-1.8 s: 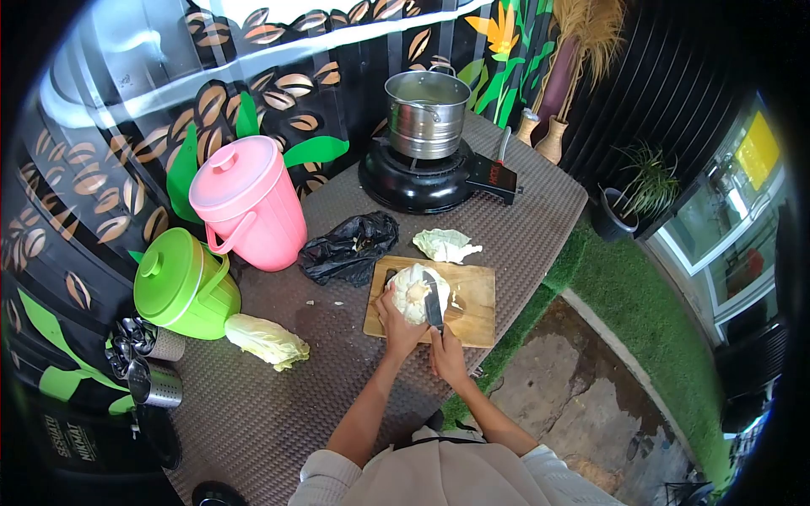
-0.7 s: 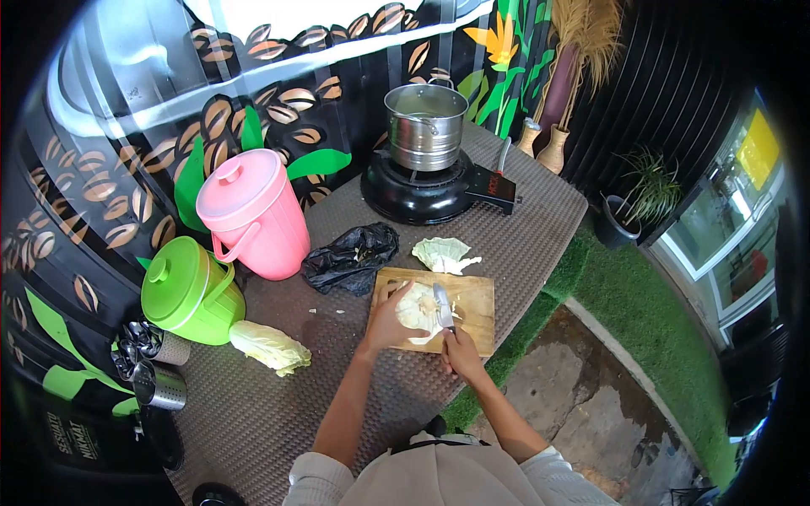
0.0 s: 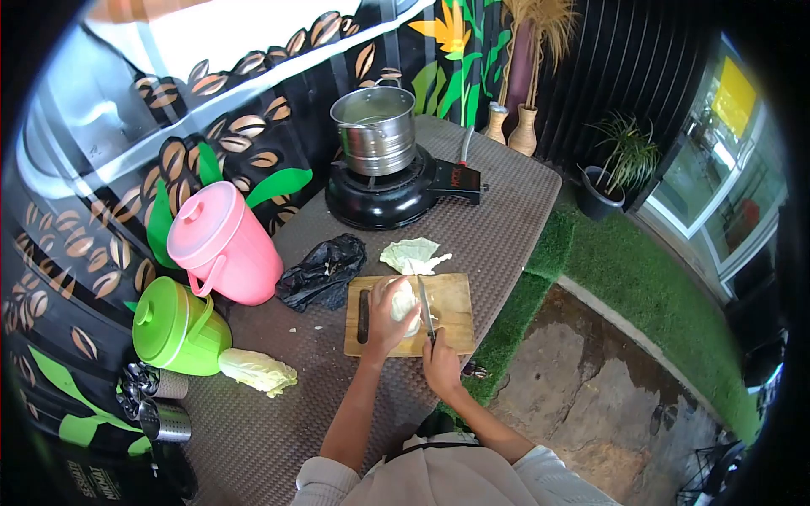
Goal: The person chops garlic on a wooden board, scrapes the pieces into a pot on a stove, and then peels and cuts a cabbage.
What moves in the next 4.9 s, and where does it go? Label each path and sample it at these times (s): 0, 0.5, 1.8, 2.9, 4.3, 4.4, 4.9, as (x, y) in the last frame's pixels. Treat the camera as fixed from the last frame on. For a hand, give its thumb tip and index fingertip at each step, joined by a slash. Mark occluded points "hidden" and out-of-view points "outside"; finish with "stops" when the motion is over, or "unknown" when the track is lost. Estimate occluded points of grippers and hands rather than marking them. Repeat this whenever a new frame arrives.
round cabbage head: (404, 307) (402, 312) (386, 324) (385, 320) (383, 319) (385, 323) (364, 327)
black-handled kitchen knife: (428, 318) (420, 318) (402, 319) (397, 309) (396, 311) (403, 319) (403, 305)
left hand: (418, 308)/(407, 279) (415, 310)/(404, 285) (389, 305)/(383, 301) (383, 297)/(380, 296) (378, 295)/(376, 293) (382, 298)/(380, 296) (351, 310)/(351, 306)
right hand: (426, 340)/(436, 337) (424, 346)/(431, 335) (410, 344)/(413, 331) (411, 336)/(411, 323) (408, 334)/(411, 324) (410, 334)/(413, 328) (406, 330)/(416, 319)

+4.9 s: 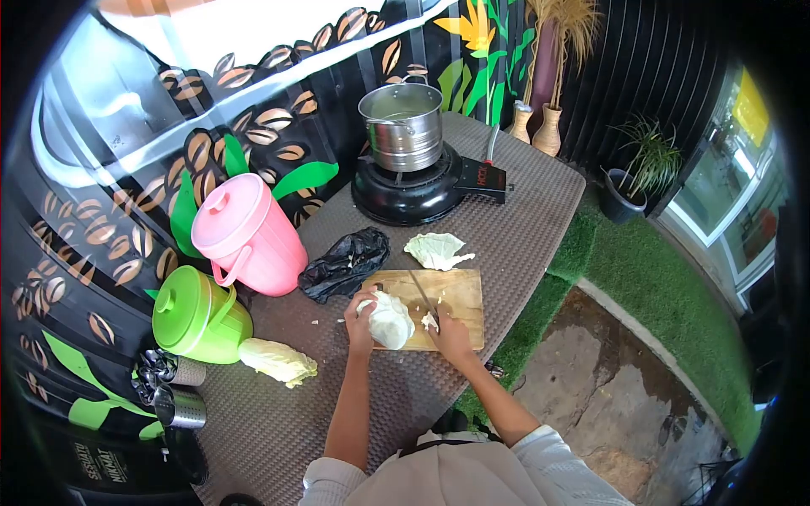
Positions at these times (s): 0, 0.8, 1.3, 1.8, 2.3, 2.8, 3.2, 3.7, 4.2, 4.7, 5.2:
round cabbage head: (387, 321) (404, 331) (404, 331) (403, 328) (405, 331) stops
black-handled kitchen knife: (427, 301) (406, 252) (376, 239) (425, 328) (422, 340) (434, 325) (433, 329) (443, 335) (449, 319) (445, 325) (421, 324)
cabbage stem piece: (429, 323) (396, 283) (340, 272) stops
left hand: (375, 304)/(376, 300) (370, 320)/(386, 304) (371, 320)/(385, 304) (371, 311)/(383, 302) (374, 310)/(389, 303) (374, 315)/(386, 302) (385, 318)/(393, 305) stops
right hand: (429, 326)/(439, 316) (392, 281)/(406, 279) (367, 255)/(373, 262) (443, 342)/(448, 330) (443, 348)/(448, 338) (451, 338)/(459, 334) (446, 344)/(442, 357) (462, 339)/(464, 342) (465, 312)/(462, 324) (462, 322)/(460, 338) (434, 334)/(441, 333)

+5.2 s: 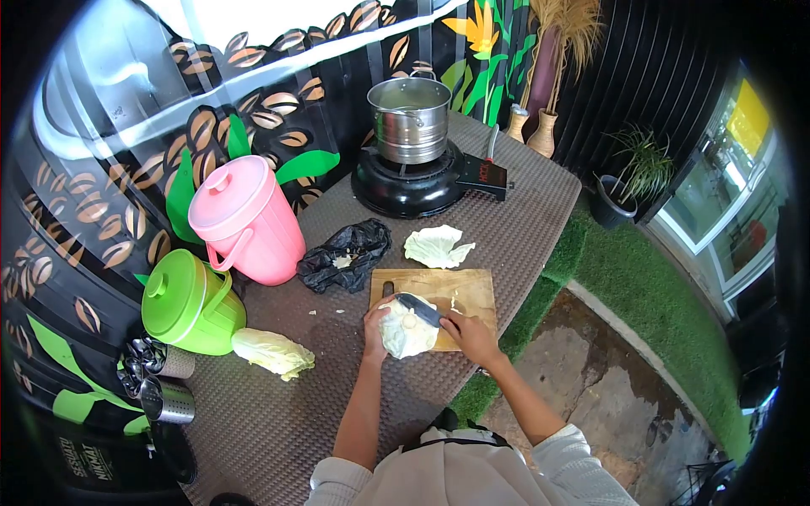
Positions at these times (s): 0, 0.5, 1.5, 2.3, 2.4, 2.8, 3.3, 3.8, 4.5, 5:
right hand: (441, 323)/(447, 323) (435, 324)/(441, 326) (428, 322)/(435, 326) (430, 326)/(438, 332) (431, 329)/(440, 335) (428, 325)/(436, 330) (429, 327)/(438, 335) (422, 325)/(432, 332) stops

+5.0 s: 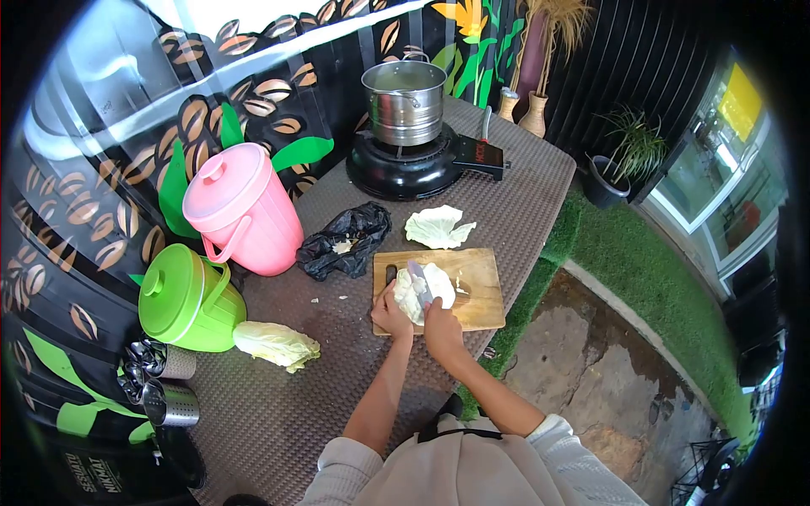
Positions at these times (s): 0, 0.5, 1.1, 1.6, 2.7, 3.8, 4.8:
black-handled kitchen knife: (423, 288) (421, 286) (422, 287) (420, 285) (415, 258) (375, 213) (471, 306)
left hand: (390, 291)/(395, 280) (390, 293)/(393, 282) (393, 293)/(393, 283) (391, 293)/(391, 284) (391, 292)/(393, 282) (391, 288)/(395, 280) (412, 290)/(402, 273)
right hand: (426, 305)/(437, 310) (422, 305)/(434, 309) (423, 302)/(436, 309) (421, 308)/(432, 308) (414, 285)/(426, 293) (379, 234)/(382, 230) (485, 313)/(486, 312)

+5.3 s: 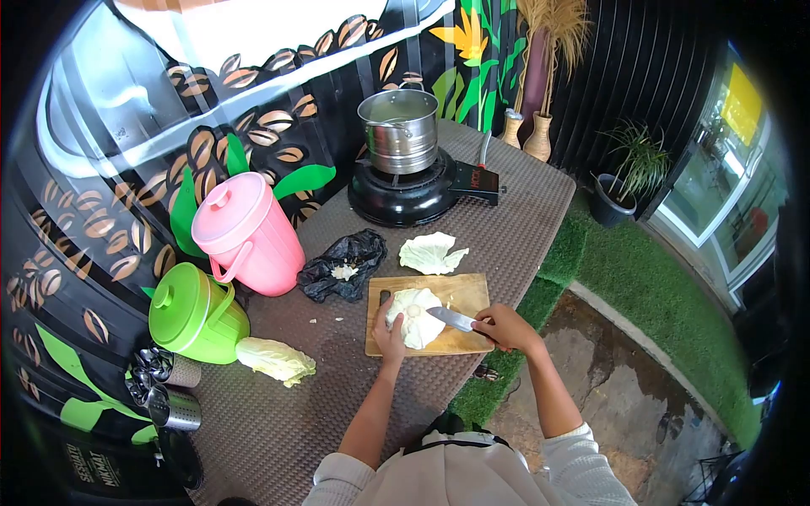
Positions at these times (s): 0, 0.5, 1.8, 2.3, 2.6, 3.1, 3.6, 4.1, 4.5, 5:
black-handled kitchen knife: (459, 321) (455, 331) (451, 331) (455, 319) (452, 326) (443, 312) (434, 315) (457, 330) (455, 335) (446, 337)
right hand: (475, 325)/(476, 328) (470, 340)/(473, 345) (463, 343)/(466, 334) (471, 321)/(470, 329) (466, 334)/(458, 339) (456, 324)/(457, 323) (443, 329)/(448, 327) (473, 334)/(477, 344) (470, 343)/(473, 354) (458, 349)/(453, 353)

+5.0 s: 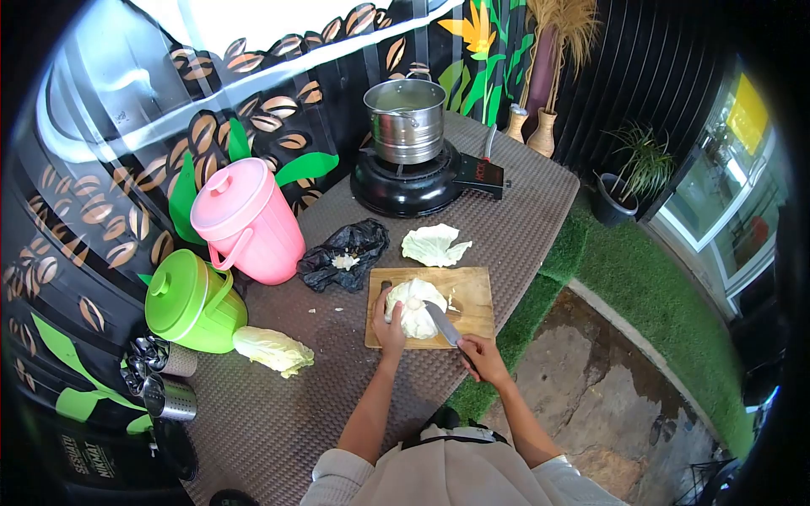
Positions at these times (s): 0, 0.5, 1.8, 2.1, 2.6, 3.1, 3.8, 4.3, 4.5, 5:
black-handled kitchen knife: (448, 330) (455, 323) (411, 253) (337, 233) (446, 301) (436, 310) (431, 307) (430, 299) (428, 305) (423, 307)
right hand: (460, 343)/(455, 347) (472, 329)/(472, 340) (409, 276)/(417, 270) (350, 259)/(352, 240) (453, 316)/(452, 322) (442, 328)/(447, 326) (436, 323)/(440, 323) (432, 317)/(436, 317) (431, 322)/(434, 320) (425, 323)/(431, 322)

